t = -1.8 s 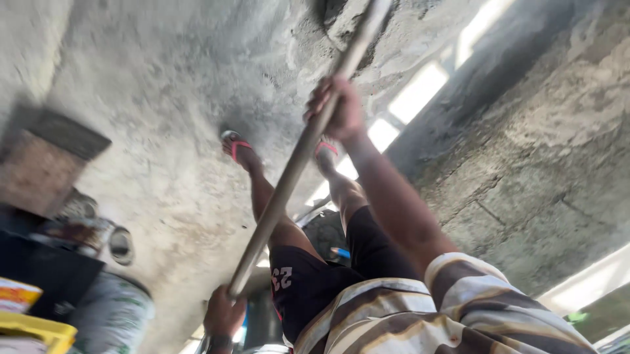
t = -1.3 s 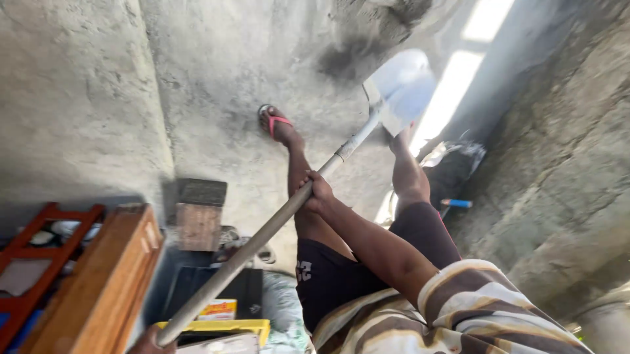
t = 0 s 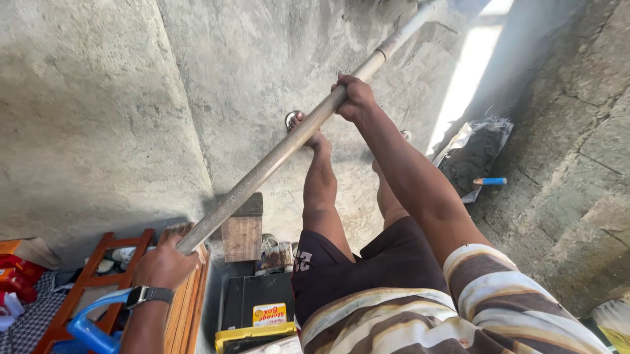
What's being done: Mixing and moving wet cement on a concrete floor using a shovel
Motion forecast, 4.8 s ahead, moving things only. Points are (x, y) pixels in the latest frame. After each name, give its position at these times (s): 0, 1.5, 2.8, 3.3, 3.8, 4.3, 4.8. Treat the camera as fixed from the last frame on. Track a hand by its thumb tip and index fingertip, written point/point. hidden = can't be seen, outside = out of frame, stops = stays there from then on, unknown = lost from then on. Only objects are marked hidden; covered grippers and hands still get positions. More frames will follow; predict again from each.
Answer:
metal shovel with blue handle: (293, 143) (312, 153) (415, 103) (431, 81) (448, 71) (406, 142) (445, 119)
left hand: (196, 255)/(183, 241) (223, 239)/(206, 224) (342, 239)/(337, 240) (357, 248)/(351, 253) (365, 248)/(359, 250) (348, 238)/(333, 227) (412, 216)/(398, 212)
right hand: (337, 78)/(344, 80) (338, 111)/(341, 121) (438, 21)/(445, 26) (454, 9)/(465, 7) outside (418, 91)/(419, 92) (457, 52)/(460, 56)

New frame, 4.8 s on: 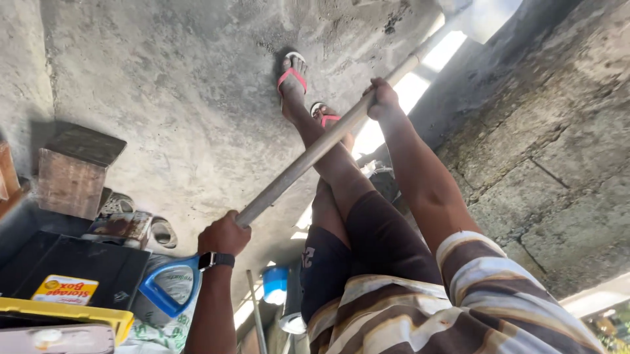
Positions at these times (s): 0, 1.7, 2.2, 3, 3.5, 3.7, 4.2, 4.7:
metal shovel with blue handle: (330, 140) (369, 163) (428, 127) (496, 70) (521, 25) (537, 28) (422, 160) (468, 78)
left hand: (248, 229)/(240, 219) (225, 310)/(230, 317) (299, 281)/(306, 285) (346, 271)/(354, 279) (388, 248)/(396, 265) (368, 249)/(378, 267) (283, 313)/(300, 332) (351, 237)/(358, 243)
right hand: (371, 79)/(372, 85) (421, 108)/(396, 122) (481, 51)/(452, 75) outside/(513, 14) outside outside (468, 101)/(441, 120) (517, 14)/(477, 42)

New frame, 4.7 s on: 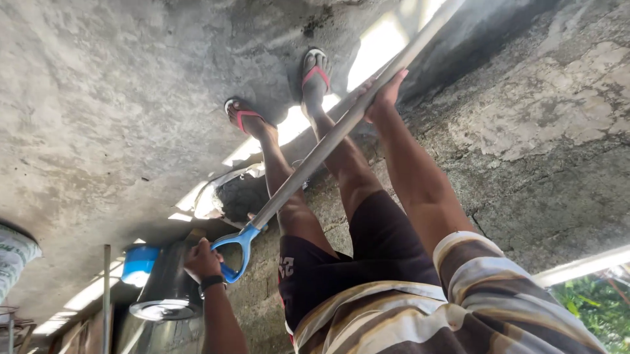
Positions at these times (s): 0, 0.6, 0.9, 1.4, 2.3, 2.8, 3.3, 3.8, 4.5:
metal shovel with blue handle: (354, 116) (386, 125) (389, 111) (392, 110) (373, 94) (395, 94) (366, 110) (302, 159) (212, 139)
left hand: (206, 243)/(212, 251) (243, 254)/(246, 263) (254, 248)/(256, 259) (251, 247)/(255, 259) (239, 203)/(244, 210) (244, 225)/(252, 230) (253, 241)/(257, 248) (189, 280)/(192, 281) (202, 294)/(201, 293)
right hand: (405, 73)/(371, 85) (449, 69)/(407, 85) (457, 44)/(412, 65) (454, 52)/(416, 62) (430, 33)/(407, 49) (452, 30)/(420, 49) (410, 37)/(403, 54) (294, 126)/(296, 130) (190, 97)/(197, 88)

